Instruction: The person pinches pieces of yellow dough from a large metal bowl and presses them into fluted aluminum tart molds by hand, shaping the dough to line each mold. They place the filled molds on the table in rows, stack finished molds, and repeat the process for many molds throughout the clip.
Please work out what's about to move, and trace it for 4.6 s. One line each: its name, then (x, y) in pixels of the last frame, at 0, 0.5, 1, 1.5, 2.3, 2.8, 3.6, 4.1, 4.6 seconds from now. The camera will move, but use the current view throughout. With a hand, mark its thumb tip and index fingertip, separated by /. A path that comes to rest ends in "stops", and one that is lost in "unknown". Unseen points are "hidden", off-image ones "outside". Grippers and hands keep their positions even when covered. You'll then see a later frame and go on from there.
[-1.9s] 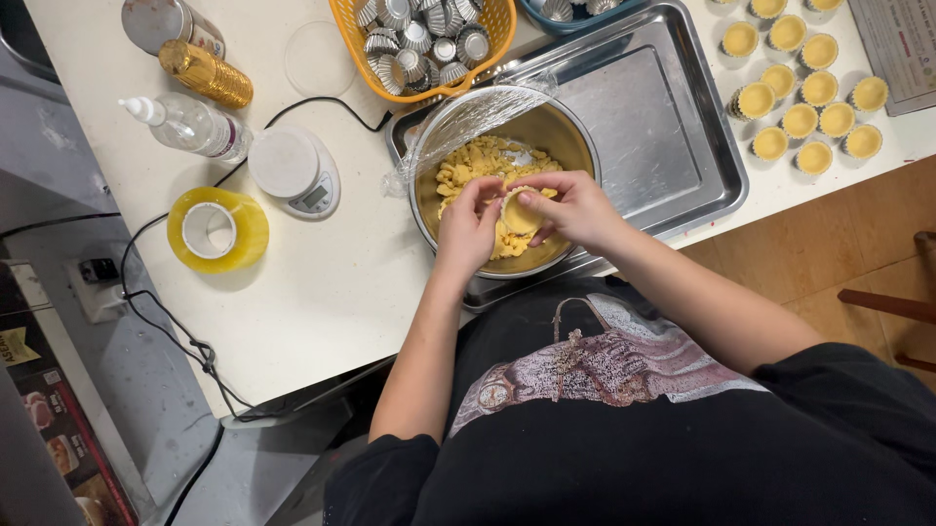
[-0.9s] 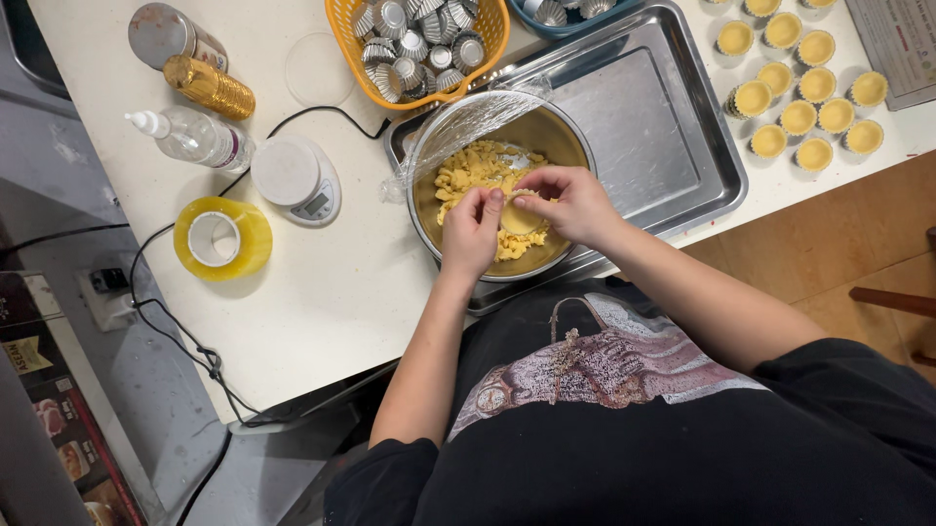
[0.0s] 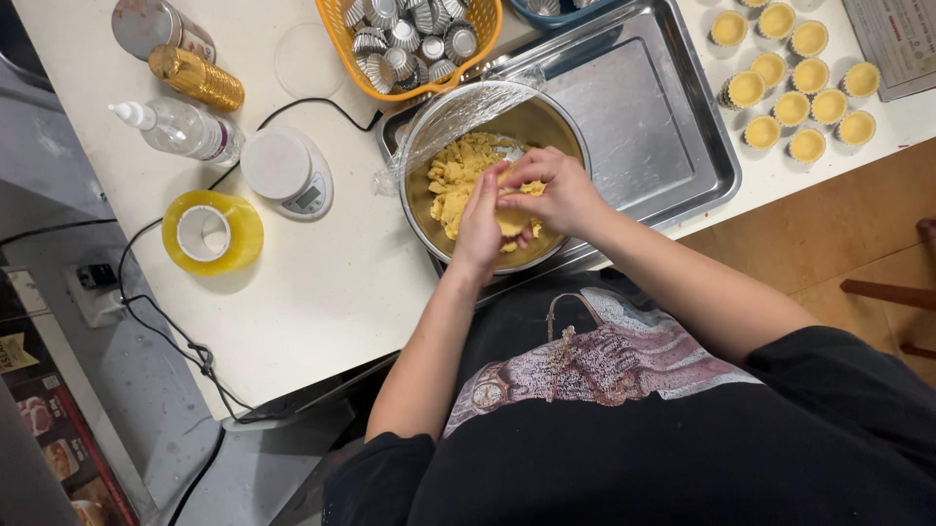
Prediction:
dough-lined tart mold: (512, 219) (497, 248) (567, 202) (654, 192) (708, 217) (649, 250) (554, 274) (522, 285) (541, 242)
left hand: (486, 174)/(515, 163) (477, 213)/(484, 178) (543, 166)/(532, 128) (632, 147)/(609, 110) (687, 185)/(650, 139) (622, 225)/(601, 182) (528, 243)/(536, 205) (468, 259)/(518, 217) (491, 205)/(542, 176)
right hand: (504, 203)/(502, 191) (488, 233)/(488, 222) (565, 182)/(560, 168) (649, 178)/(642, 165) (700, 194)/(695, 183) (646, 239)/(643, 227) (559, 256)/(537, 247) (534, 272)/(517, 251) (541, 241)/(530, 208)

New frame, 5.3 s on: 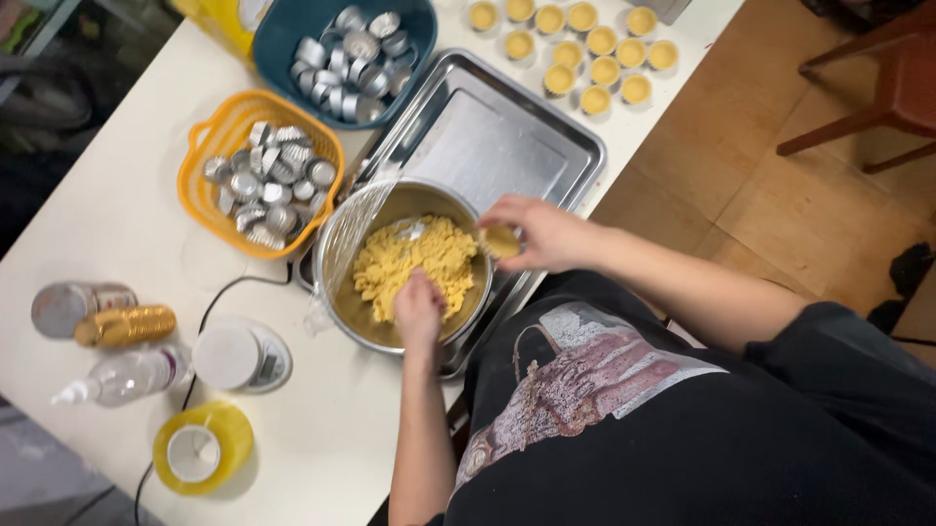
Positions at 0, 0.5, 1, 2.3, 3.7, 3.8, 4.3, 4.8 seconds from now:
dough-lined tart mold: (500, 240) (619, 48) (578, 59) (567, 57) stops
dough-lined tart mold: (567, 56) (567, 56) hidden hidden hidden hidden (613, 81) (614, 84)
dough-lined tart mold: (635, 89) (635, 89) (635, 89) hidden (672, 40) (672, 34) (646, 38) (642, 43)
left hand: (417, 267)/(435, 289) (449, 178)/(436, 169) (561, 122)/(554, 119) (534, 90)/(531, 87) outside outside outside outside
right hand: (502, 266)/(483, 227) (630, 40)/(620, 6) (607, 37)/(582, 15) (575, 48)/outside outside outside outside outside

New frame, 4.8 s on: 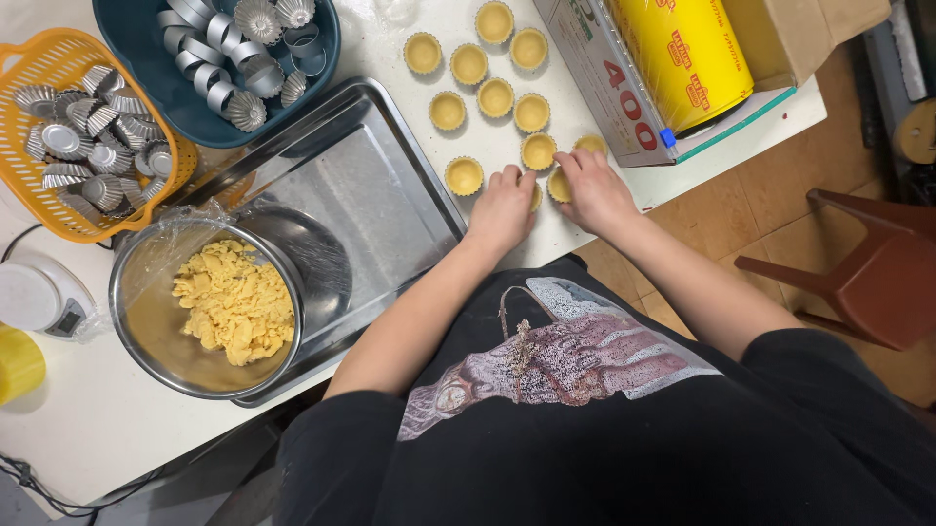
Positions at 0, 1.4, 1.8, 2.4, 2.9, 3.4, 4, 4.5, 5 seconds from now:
dough-lined tart mold: (560, 186) (524, 211) stops
dough-lined tart mold: (591, 148) (569, 153) (534, 156) (528, 110) (526, 116) (516, 57) (514, 85) (512, 106) (488, 117)
dough-lined tart mold: (448, 111) (446, 111) (452, 110) (500, 101) (495, 111) (458, 127) (434, 121) (429, 127) (465, 121)
left hand: (527, 212)/(532, 171) (459, 123)/(442, 90) (448, 97)/(438, 37) (478, 75)/(492, 30) (468, 80)/(483, 45) (429, 107)/(434, 59) (409, 96)/(393, 47) (409, 111)/(390, 65) (446, 108)/(434, 46)
right hand: (563, 209)/(556, 156) (554, 166)/(570, 120) (522, 152)/(534, 104) (516, 90)/(516, 35) (513, 104)/(511, 48) (489, 38)/outside (476, 76)/(472, 26) (480, 107)/(469, 58) (461, 117)/(455, 57)

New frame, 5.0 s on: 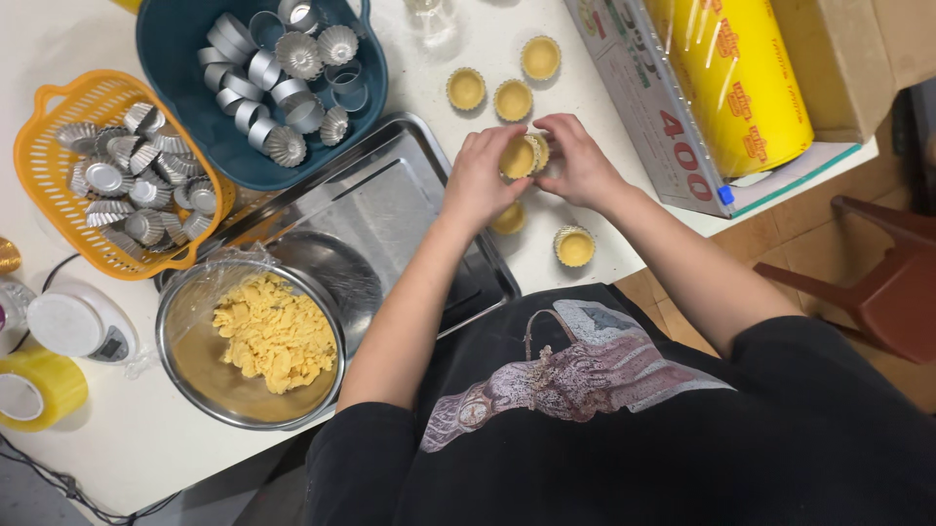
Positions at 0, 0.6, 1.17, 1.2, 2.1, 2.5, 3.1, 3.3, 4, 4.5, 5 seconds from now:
dough-lined tart mold: (516, 156) (532, 153) (436, 168) (436, 170) (498, 121) (515, 102) (470, 91) (474, 86) (509, 73) (536, 76) (536, 76)
dough-lined tart mold: hidden hidden (539, 143) (542, 142) (561, 177) stops
left hand: (528, 182)/(523, 125) (549, 174)/(556, 118) (450, 187)/(417, 150) (448, 189)/(414, 153) (502, 145)/(489, 94) (517, 109)/(518, 64) (482, 88)/(473, 34) (493, 78)/(481, 23) (534, 61)/outside (523, 121)/(501, 63) (238, 500)/(204, 489)
right hand: (536, 182)/(535, 125) (575, 184)/(593, 129) (516, 180)/(521, 127) (514, 178)/(523, 125) (551, 207)/(555, 145) (579, 198)/(597, 139) (576, 189)/(587, 146) (582, 186)/(592, 146) (588, 178)/(596, 144) (590, 230)/(596, 207) (296, 451)/(278, 436)

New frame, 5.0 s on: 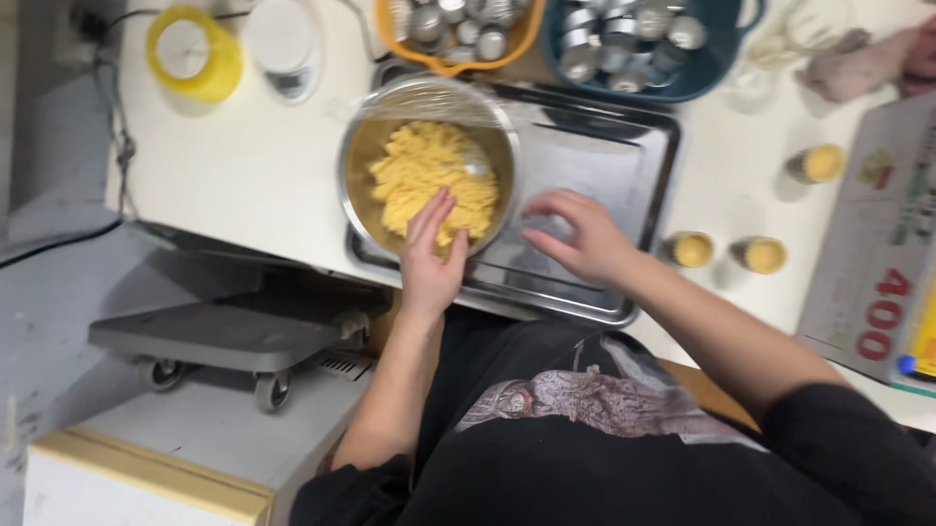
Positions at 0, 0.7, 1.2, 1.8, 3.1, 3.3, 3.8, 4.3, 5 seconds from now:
lump of yellow dough: hidden hidden hidden (344, 151) (360, 142) (363, 140) (377, 135) (407, 145) (301, 190)
left hand: (463, 233)/(455, 199) (189, 190)/(191, 173) (212, 166)/(215, 149) (210, 211)/(214, 194) (320, 127)/(370, 151) (328, 133)/(372, 148) (374, 151)/(378, 173) (346, 160)/(350, 138) (306, 191)/(326, 178)
right hand: (533, 239)/(531, 215) (329, 166)/(328, 149) (303, 184)/(329, 136) (322, 151)/(349, 157) (299, 144)/(310, 148) (344, 115)/(346, 133) (363, 114)/(372, 129) (384, 146)/(395, 137) (359, 150)/(311, 151)

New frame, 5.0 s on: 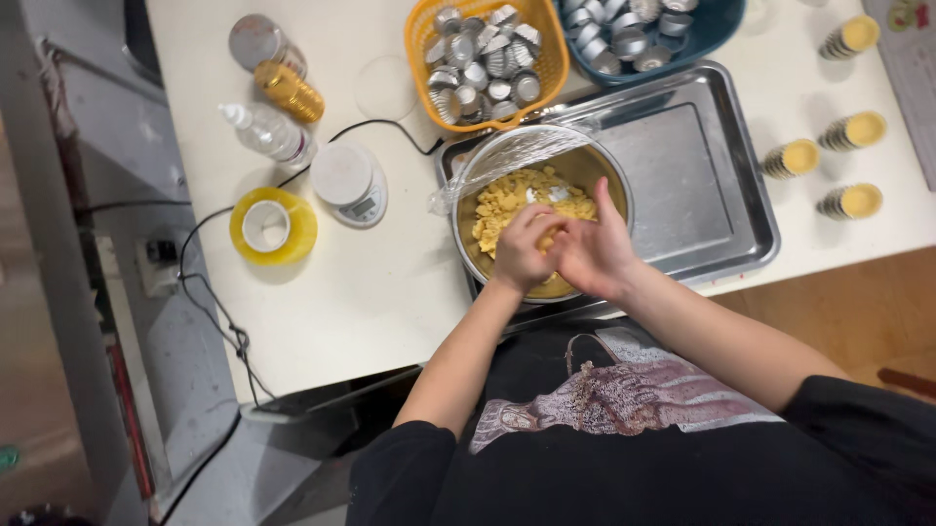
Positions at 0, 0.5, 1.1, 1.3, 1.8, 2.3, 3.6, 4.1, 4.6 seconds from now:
lump of yellow dough: (548, 238) (513, 223) (539, 212) (549, 208) outside (596, 37) (526, 217) (532, 218) (510, 174)
left hand: (568, 232)/(560, 218) (473, 183)/(512, 193) (478, 190)/(488, 156) (564, 209)/(562, 177) outside/(497, 3) outside (497, 183)/(494, 139) (495, 194)/(530, 104) (441, 124)/(482, 43)
right hand: (605, 169)/(525, 205) (551, 215)/(540, 183) (545, 165)/(532, 191) (584, 156)/(527, 170) outside outside (557, 155)/(499, 119) (553, 190)/(496, 209) (539, 89)/(464, 76)

